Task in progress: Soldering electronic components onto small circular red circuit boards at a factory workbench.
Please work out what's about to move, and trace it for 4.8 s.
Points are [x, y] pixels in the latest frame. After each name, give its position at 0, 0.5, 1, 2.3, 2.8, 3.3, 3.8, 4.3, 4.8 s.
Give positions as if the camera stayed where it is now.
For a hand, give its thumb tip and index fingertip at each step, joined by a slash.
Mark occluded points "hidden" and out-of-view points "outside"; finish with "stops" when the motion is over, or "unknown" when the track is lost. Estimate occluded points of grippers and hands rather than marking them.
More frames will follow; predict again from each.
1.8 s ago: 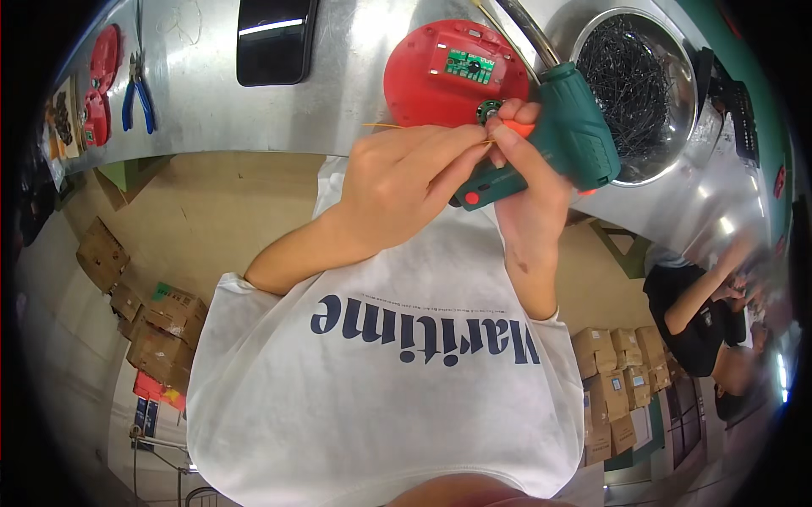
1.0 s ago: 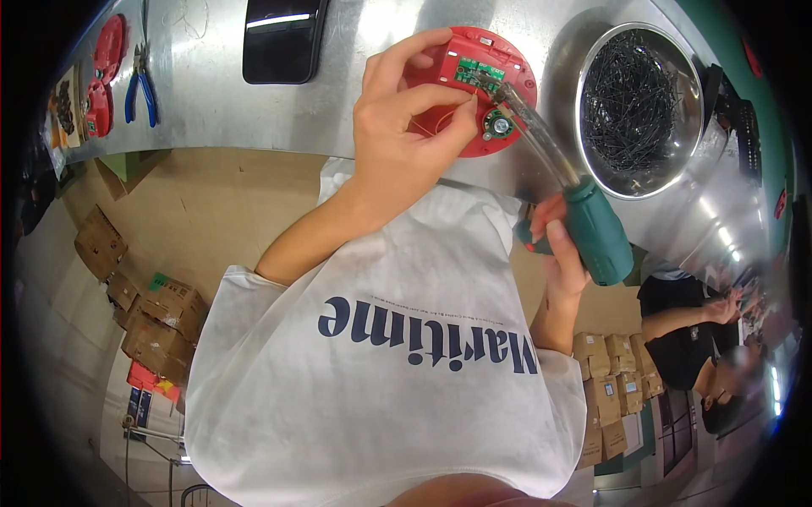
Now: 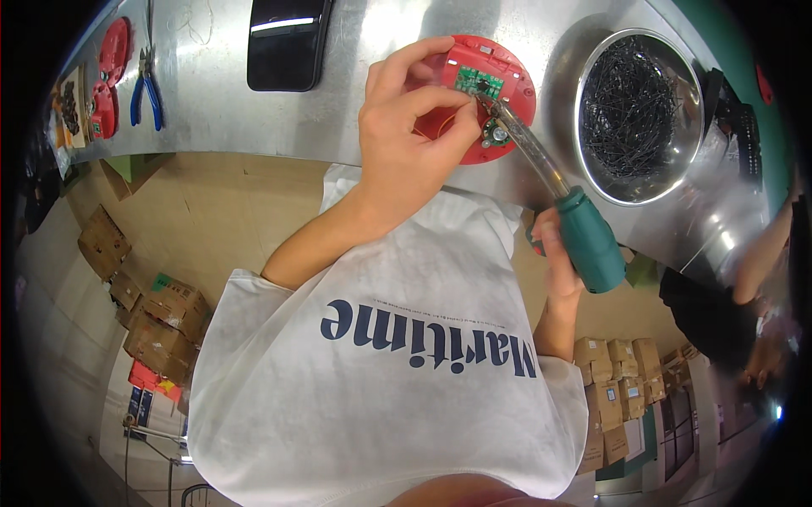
green soldering gun: [586, 236] [649, 270] [641, 262] [629, 254] [628, 252] [629, 255] [640, 220] [632, 206] [581, 140]
red round housing with circuit board: [472, 99] [459, 98] [457, 89] hidden hidden hidden hidden hidden hidden
thin black wire sleeve: hidden hidden hidden hidden hidden [645, 118] [540, 213] [542, 190] [473, 153]
left hand: [468, 109]/[470, 101] [450, 110]/[452, 103] [415, 95]/[444, 41] [586, 136]/[610, 110] [611, 79]/[604, 67] [632, 119]/[635, 112] [529, 201]/[547, 198] [453, 130]/[445, 107] [447, 119]/[450, 112]
right hand: [542, 230]/[547, 218] [630, 269]/[630, 244] [625, 261]/[620, 238] [615, 250]/[621, 223] [614, 248]/[616, 226] [616, 249]/[616, 227] [574, 203]/[609, 176] [561, 193]/[601, 169] [496, 146]/[532, 115]

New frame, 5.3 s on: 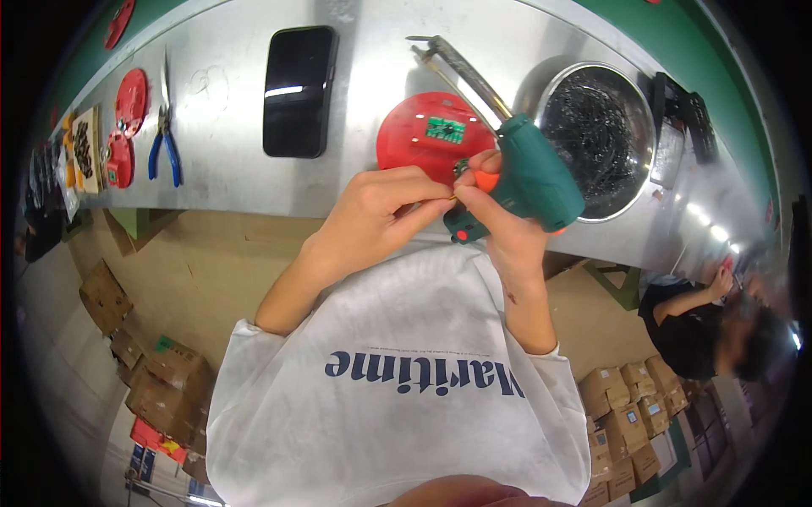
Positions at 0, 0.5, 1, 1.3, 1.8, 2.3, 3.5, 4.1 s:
green soldering gun: [535, 170] [534, 164] [536, 163] [535, 159] [535, 155] [533, 157] [572, 213] [570, 246]
thin black wire sleeve: [454, 198] [457, 186] [458, 184] [459, 184] [462, 189] [463, 185] [442, 157] [442, 150]
left hand: [443, 201]/[447, 191] [437, 202]/[446, 195] [436, 201]/[445, 195] [451, 204]/[448, 189] [451, 206]/[456, 190] [449, 197]/[454, 186] [439, 164]/[440, 157] [443, 158]/[442, 154]
right hand: [463, 192]/[485, 157] [461, 192]/[485, 157] [466, 188]/[487, 158] [466, 184]/[486, 154] [468, 183]/[487, 153] [477, 177]/[486, 154] [526, 215]/[527, 197] [529, 253]/[525, 239]

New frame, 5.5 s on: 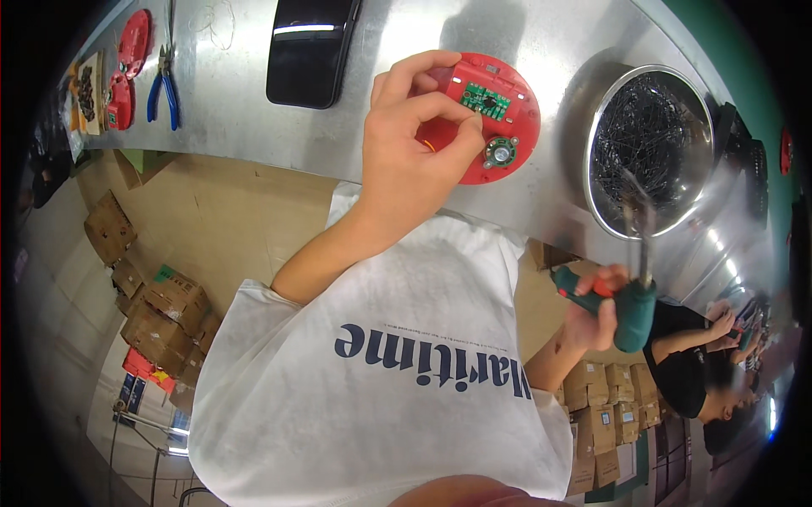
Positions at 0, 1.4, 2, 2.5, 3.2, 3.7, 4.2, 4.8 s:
green soldering gun: [633, 312] [632, 281] [630, 283] [631, 282] [632, 283] [645, 256] [638, 219] [644, 249]
red round housing with circuit board: hidden outside [520, 58] stops
thin black wire sleeve: hidden hidden hidden hidden [675, 165] [561, 238] [525, 199] [559, 233]
left hand: [471, 124]/[470, 122] outside [625, 117]/[630, 107] [618, 119]/[617, 104] [659, 165]/[664, 154] [525, 244]/[547, 246] [491, 202]/[494, 195] [505, 122]/[511, 101]
right hand: [609, 306]/[622, 272] [621, 278]/[616, 258] [619, 280]/[618, 258] [618, 277]/[620, 256] [620, 276]/[619, 256] [585, 248]/[613, 217] [546, 215]/[592, 170] [566, 239]/[620, 202]

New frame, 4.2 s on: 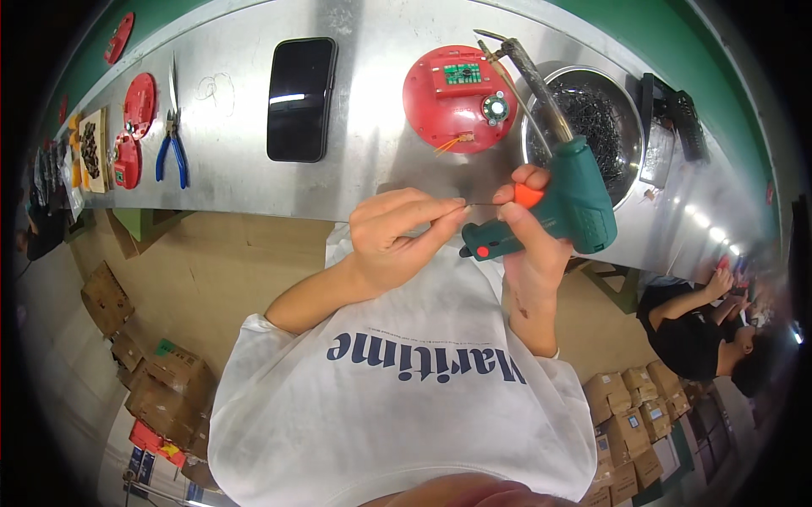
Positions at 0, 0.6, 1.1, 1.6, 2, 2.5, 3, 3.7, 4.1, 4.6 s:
green soldering gun: [580, 193] [596, 218] [527, 171] [489, 171] [488, 163] [508, 165] [518, 164] [559, 253] [559, 250] [556, 262]
red round housing with circuit board: [459, 99] [459, 99] [459, 99] [459, 99] [459, 99] [459, 99] [459, 99] [426, 151] stops
thin black wire sleeve: [482, 204] [520, 228] [446, 195] hidden hidden hidden [449, 190] [435, 154] stops
left hand: [457, 214]/[457, 206] [455, 149]/[457, 132] [436, 205]/[438, 192] [409, 209]/[416, 200] [414, 199]/[416, 191] [423, 198]/[430, 187] [435, 199]/[438, 184] [433, 161]/[431, 153] stops
right hand: [502, 213]/[531, 167] [527, 231]/[565, 188] [456, 195]/[477, 163] [434, 205]/[444, 170] [436, 191]/[450, 166] [450, 186]/[458, 154] [458, 185]/[472, 159] [518, 254]/[516, 237] [519, 254]/[515, 241] [508, 266]/[516, 248]

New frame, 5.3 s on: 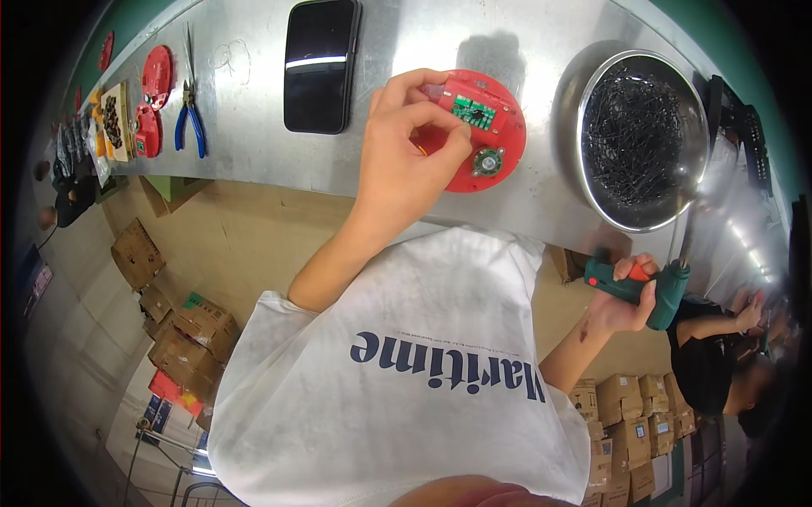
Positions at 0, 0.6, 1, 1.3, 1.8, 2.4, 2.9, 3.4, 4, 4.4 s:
green soldering gun: [666, 293] [650, 280] [640, 258] [660, 287] [658, 275] [655, 281] [652, 280] [651, 288] [609, 222] [634, 236]
red round housing with circuit board: [467, 131] [555, 151] hidden hidden hidden hidden hidden hidden hidden hidden
red round housing with circuit board: hidden hidden hidden hidden outside [487, 138] stops
thin black wire sleeve: hidden hidden hidden hidden hidden hidden hidden [598, 247] [525, 226] [553, 224]
left hand: [459, 135]/[459, 132] [417, 125]/[451, 68] outside outside outside [545, 122]/[599, 107] [631, 126]/[641, 125] [577, 236]/[599, 236] [512, 236]/[511, 229] [507, 209]/[507, 195]
right hand: [649, 288]/[647, 264] [636, 273]/[626, 246] [628, 249]/[615, 227] [647, 279]/[639, 257] [645, 273]/[637, 252] [642, 278]/[636, 254] [640, 277]/[632, 253] [628, 280]/[624, 257] [530, 228]/[562, 198] [555, 231]/[591, 204]

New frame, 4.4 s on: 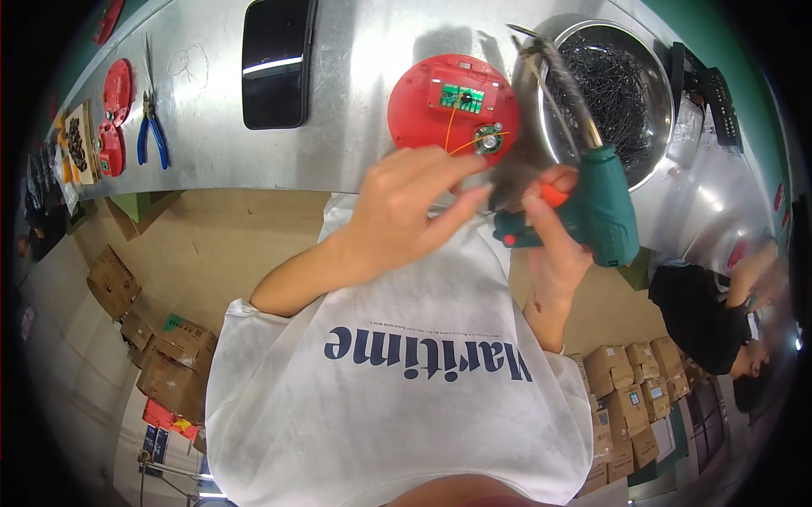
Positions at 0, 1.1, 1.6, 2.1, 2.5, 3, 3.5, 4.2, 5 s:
green soldering gun: [605, 203] [560, 157] [561, 150] [560, 151] [565, 153] [569, 164] [569, 160] [587, 240] [586, 241]
thin black wire sleeve: [521, 199] [474, 175] [481, 172] [480, 171] [479, 172] [477, 173] [480, 169] [452, 131] [450, 127]
left hand: [474, 189]/[473, 175] [460, 190]/[464, 176] [464, 185]/[464, 174] [465, 184]/[464, 174] [461, 183]/[465, 172] [459, 185]/[464, 172] [453, 177]/[466, 166] [448, 139]/[447, 133] [445, 136]/[446, 130]
right hand: [524, 206]/[558, 176] [481, 169]/[506, 141] [489, 168]/[508, 141] [492, 161]/[506, 139] [493, 171]/[510, 139] [483, 178]/[511, 144] [491, 171]/[515, 143] [547, 242]/[544, 220] [537, 245]/[543, 228]

